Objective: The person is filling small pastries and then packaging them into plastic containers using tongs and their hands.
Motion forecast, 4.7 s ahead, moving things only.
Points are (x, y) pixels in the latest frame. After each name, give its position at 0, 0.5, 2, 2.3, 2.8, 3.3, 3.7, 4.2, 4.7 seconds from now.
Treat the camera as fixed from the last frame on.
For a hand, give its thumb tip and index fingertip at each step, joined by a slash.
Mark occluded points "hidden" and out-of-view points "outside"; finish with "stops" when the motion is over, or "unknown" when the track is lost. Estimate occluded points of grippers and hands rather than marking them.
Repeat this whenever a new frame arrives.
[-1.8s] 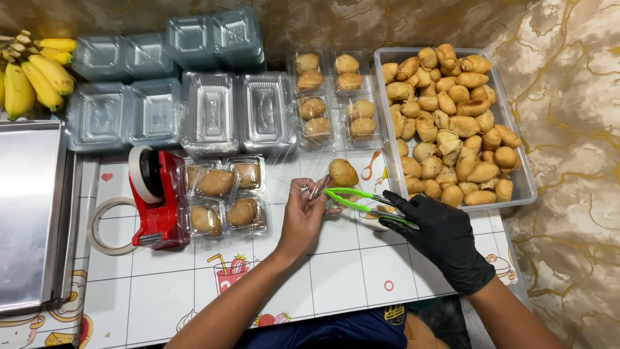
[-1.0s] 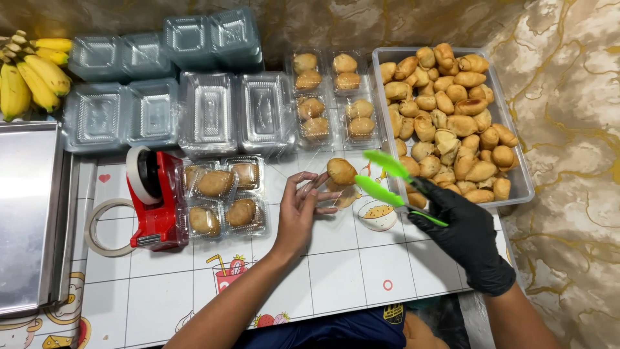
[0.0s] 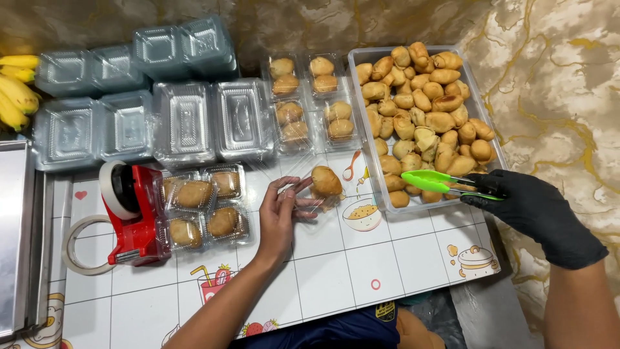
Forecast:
green-tipped metal tongs: (455, 185) (454, 185) (438, 180) (445, 177) (437, 184) (455, 173) (403, 192) (364, 202) (367, 211)
clear plastic clamshell container: (314, 195) (314, 195) (315, 193) (317, 194) (317, 194) (319, 201) (329, 205) (328, 206) (324, 204)
golden-brown oval pastry: (326, 181) (326, 182) (326, 181) (328, 182) (328, 182) (332, 189) (335, 201) (343, 204) (337, 196)
pale golden oval pastry: (393, 182) (393, 182) (393, 182) (393, 182) (396, 181) (405, 172) (350, 200) (316, 202) (313, 209)
left hand: (293, 190)/(297, 180) (290, 190)/(293, 178) (293, 189)/(297, 178) (297, 190)/(300, 179) (296, 190)/(300, 179) (299, 191)/(308, 179) (301, 193)/(320, 187) (303, 190)/(324, 185) (294, 189)/(317, 181)
right hand: (471, 200)/(472, 180) (468, 207)/(467, 177) (446, 198)/(446, 173) (455, 195)/(455, 174) (432, 203)/(436, 171) (463, 191)/(459, 170) (412, 207)/(409, 180) (377, 213)/(377, 182) (378, 221)/(376, 189)

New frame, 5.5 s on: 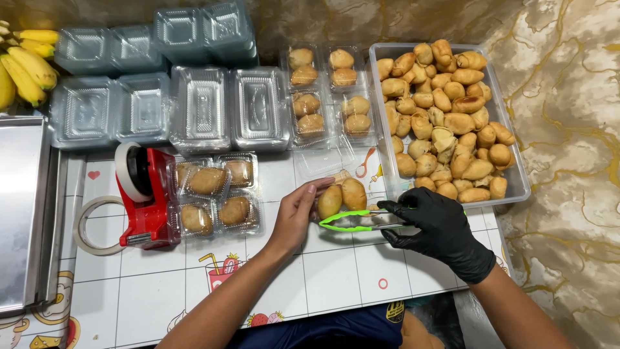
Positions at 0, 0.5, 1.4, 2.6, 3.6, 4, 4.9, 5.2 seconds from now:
green-tipped metal tongs: (375, 220) (374, 217) (444, 159) (453, 168) stops
clear plastic clamshell container: (339, 200) (338, 198) (334, 198) (330, 194) (325, 183) (332, 184) (333, 189) (333, 190)
golden-brown oval pastry: (354, 195) (351, 192) (349, 196) (344, 193) (336, 188) (332, 195) (331, 202) (330, 202)
pale golden oval pastry: (329, 201) (326, 199) (323, 201) (317, 195) (314, 173) (330, 170) (336, 176) (335, 175)
left hand: (313, 185)/(332, 178) (309, 184)/(329, 178) (310, 188)/(323, 176) (290, 183)/(301, 171) (275, 179)/(298, 165) (313, 185)/(308, 172) (315, 187)/(314, 185) (315, 184)/(314, 184)
right hand: (384, 225)/(383, 204) (386, 221)/(382, 200) (433, 181)/(468, 148) (369, 151)/(344, 155) (340, 180)/(343, 153) (323, 190)/(332, 151) (319, 196)/(332, 157) (318, 194)/(335, 154)

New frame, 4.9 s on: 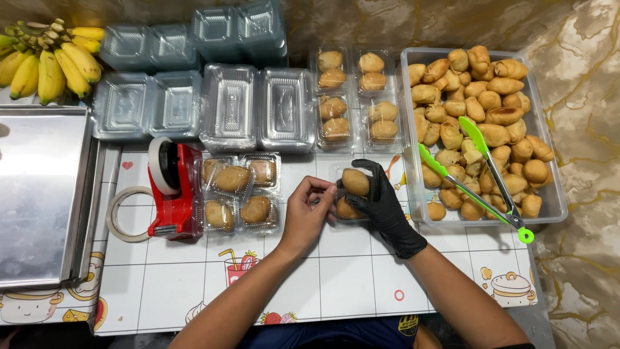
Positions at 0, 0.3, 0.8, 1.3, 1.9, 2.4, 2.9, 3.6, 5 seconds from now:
left hand: (335, 192)/(334, 189) (335, 189)/(334, 189) (338, 192)/(335, 192) (339, 194)/(337, 190) (338, 197)/(336, 194) (332, 206)/(327, 211) (144, 228)/(151, 217) (161, 217)/(163, 221) (166, 252)/(168, 250)
right hand: (337, 201)/(353, 162) (337, 199)/(356, 159) (332, 206)/(362, 154) (337, 199)/(365, 153) (335, 203)/(357, 162) (340, 199)/(359, 159) (350, 197)/(363, 162) stops

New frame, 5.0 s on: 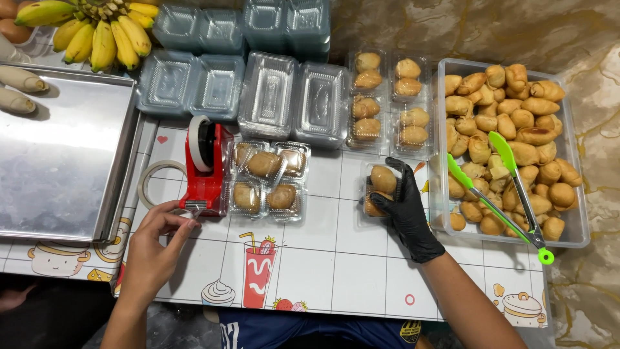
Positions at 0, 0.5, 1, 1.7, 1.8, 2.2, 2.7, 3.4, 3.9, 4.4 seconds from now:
clear plastic clamshell container: (379, 193) (380, 192) (377, 192) (377, 194) (377, 194) (382, 191) (395, 187) (390, 186) stops
golden-brown oval pastry: (376, 205) (376, 204) (373, 205) (372, 206) (373, 206) (376, 202) (386, 198) (382, 195) stops
pale golden oval pastry: (383, 179) (383, 179) (382, 180) (381, 181) (380, 181) (386, 178) (400, 175) (398, 174) stops
left hand: (192, 225)/(193, 224) (164, 230)/(168, 231) (338, 212)/(338, 217) (350, 192)/(349, 195) (352, 192)/(349, 197) (364, 189)/(353, 193) (377, 187)/(373, 182) (370, 185)/(365, 186) (375, 186)/(372, 189) (368, 182)/(367, 182)
right hand: (371, 195)/(388, 162) (370, 196)/(387, 163) (362, 196)/(383, 160) (362, 196)/(384, 160) (362, 196)/(383, 161) (364, 191)/(385, 158) (384, 181)/(417, 151) (374, 182)/(409, 155) stops

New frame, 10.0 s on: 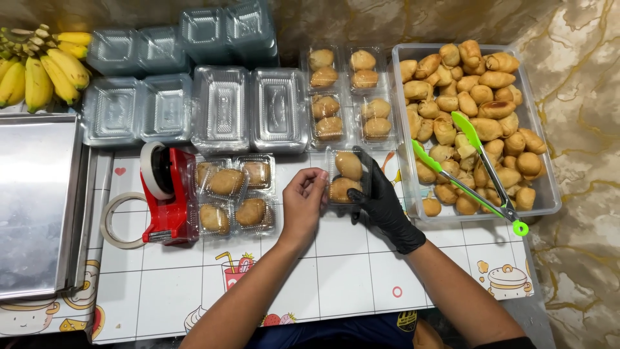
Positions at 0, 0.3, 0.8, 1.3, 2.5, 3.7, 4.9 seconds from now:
clear plastic clamshell container: (346, 176) (346, 174) (388, 124) (372, 60) (360, 80) (351, 84) (353, 86)
golden-brown oval pastry: (345, 189) (346, 186) (385, 140) (372, 68) (361, 90) (354, 95) (351, 96)
pale golden oval pastry: (349, 165) (346, 161) (389, 112) (374, 48) (359, 71) (349, 74) (357, 77)
left hand: (324, 174)/(327, 177) (319, 174)/(325, 176) (319, 177)/(330, 179) (311, 176)/(321, 175) (318, 181)/(320, 172) (318, 182)/(316, 168) (319, 185)/(315, 168)
right hand: (337, 195)/(351, 152) (343, 191)/(353, 156) (389, 141)/(400, 110) (379, 59)/(380, 56) (371, 86)/(379, 73) (360, 119)/(361, 80) (341, 122)/(350, 55)

